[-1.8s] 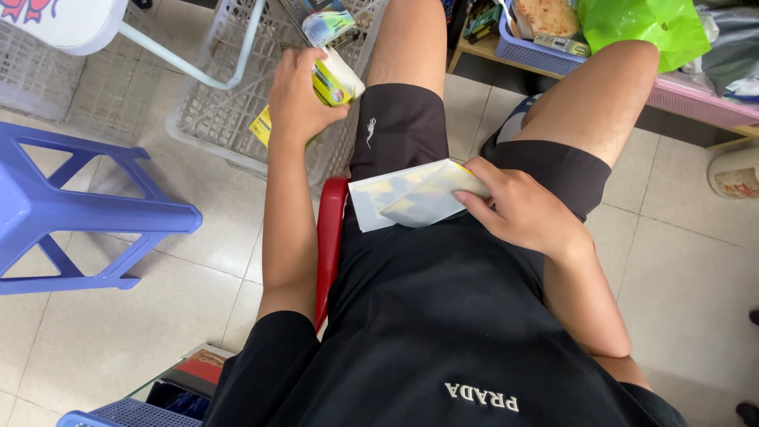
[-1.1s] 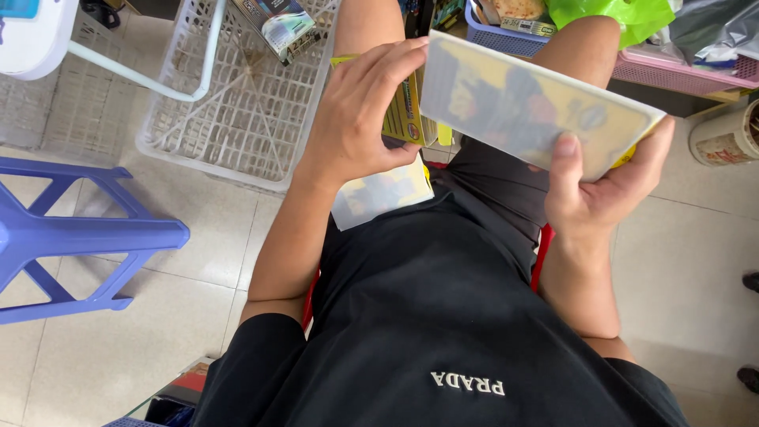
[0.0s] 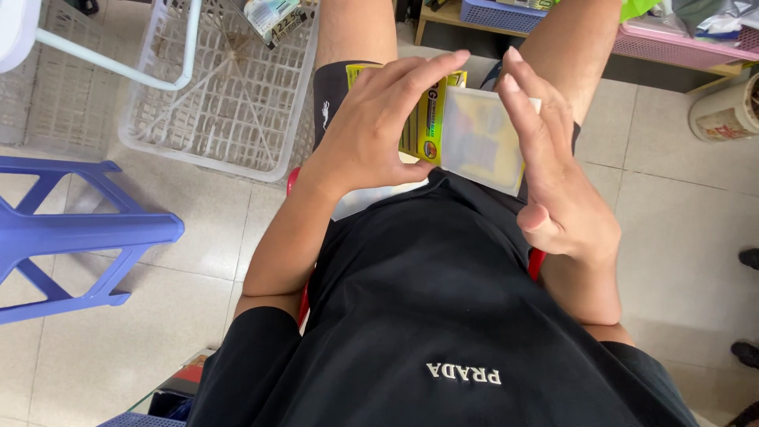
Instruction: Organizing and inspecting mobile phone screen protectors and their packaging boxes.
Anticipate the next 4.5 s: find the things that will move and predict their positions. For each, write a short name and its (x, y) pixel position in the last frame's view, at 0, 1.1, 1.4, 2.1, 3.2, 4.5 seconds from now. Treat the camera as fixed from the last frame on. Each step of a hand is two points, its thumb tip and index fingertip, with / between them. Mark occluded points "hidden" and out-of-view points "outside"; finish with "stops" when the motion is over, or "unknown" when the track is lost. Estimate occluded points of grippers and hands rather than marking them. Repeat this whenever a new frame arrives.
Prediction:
yellow-green screen protector box: (421, 116) (411, 137) (336, 70) (245, 96) (251, 116) (251, 116)
yellow printed glass screen protector: (371, 185) (371, 185) (371, 185) (380, 145) (483, 186) (437, 158)
translucent white protector sleeve: (371, 185) (371, 185) (371, 185) (379, 146) (414, 202) (414, 96)
left hand: (436, 157)/(448, 61) (436, 194)/(428, 63) (367, 102)/(339, 13) (299, 95)/(270, 33) (450, 203)/(475, 184) (420, 106)/(486, 116)
right hand: (527, 218)/(516, 87) (457, 198)/(453, 131) (406, 164)/(411, 114) (429, 126)/(431, 91) (543, 140)/(558, 139) (443, 241)/(437, 174)

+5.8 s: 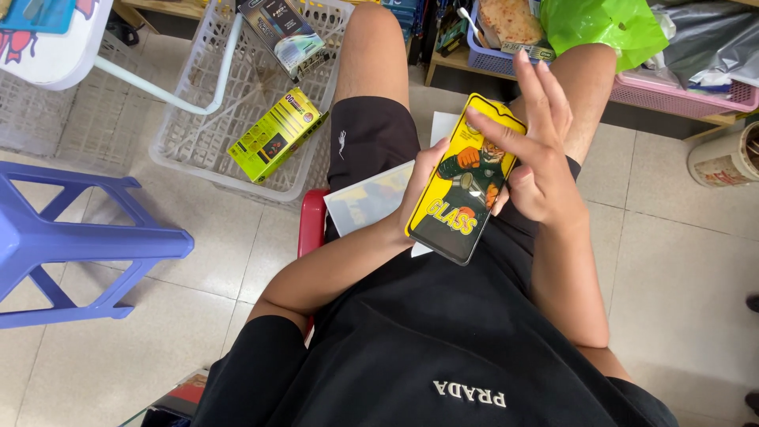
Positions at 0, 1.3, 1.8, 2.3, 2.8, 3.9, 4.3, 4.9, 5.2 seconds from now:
yellow-green screen protector box: (276, 134) (276, 134) (276, 134) (276, 134) (276, 134) (342, 78) (425, 141) (435, 145) (448, 151)
yellow printed glass screen protector: (467, 178) (603, 152) (573, 141) (561, 147) (445, 164) (447, 196) (463, 223) (466, 235) (457, 229)
translucent white protector sleeve: (442, 128) (474, 148) (462, 161) (465, 169) (447, 165) (445, 196) (470, 222) (479, 231) (467, 226)
left hand: (445, 136)/(501, 158) (468, 158)/(465, 144) (462, 148)/(463, 140) (472, 158)/(474, 146) (456, 137)/(461, 120) (356, 110)/(331, 49) (418, 185)/(439, 109) (432, 185)/(439, 128) (437, 192)/(457, 140)
right hand: (521, 170)/(470, 117) (686, 169)/(731, 147) (625, 135)/(674, 130) (594, 130)/(662, 111) (479, 163)/(492, 129) (458, 185)/(465, 174) (466, 218)/(479, 208) (471, 228)/(495, 220) (458, 234)/(478, 225)

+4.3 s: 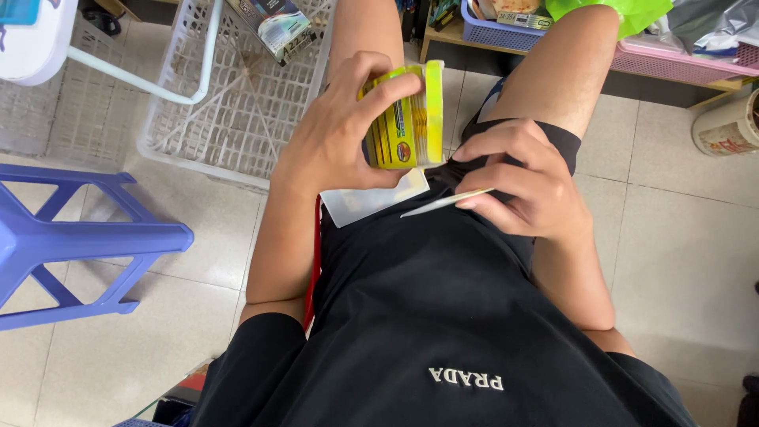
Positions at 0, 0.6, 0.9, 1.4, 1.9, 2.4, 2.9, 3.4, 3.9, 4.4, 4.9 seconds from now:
yellow-green screen protector box: (401, 119) (411, 121) (426, 128) (414, 119) (413, 123) (407, 104) (405, 102) (405, 92) (424, 109) (435, 123) (422, 117)
yellow printed glass screen protector: (448, 202) (451, 214) (442, 209) (448, 216) (447, 218) (439, 189) (437, 197) (440, 197) (585, 122) (531, 128) (465, 116)
translucent white protector sleeve: (448, 202) (451, 214) (442, 209) (448, 216) (447, 218) (439, 189) (437, 197) (440, 197) (585, 122) (531, 128) (463, 116)
left hand: (403, 165)/(415, 82) (418, 164)/(415, 103) (424, 170)/(437, 115) (419, 156)/(432, 70) (409, 150)/(426, 83) (403, 146)/(423, 66) (407, 144)/(409, 61) (411, 120)/(361, 39) (418, 135)/(430, 65) (432, 155)/(453, 71) (443, 174)/(429, 71)
right hand: (452, 196)/(464, 185) (456, 206)/(481, 197) (444, 214)/(464, 203) (450, 221)/(469, 209) (462, 221)/(485, 206) (442, 197)/(468, 184) (445, 205)/(465, 193) (451, 205)/(467, 187) (695, 183)/(673, 151) (538, 195)/(596, 98) (499, 214)/(532, 113)

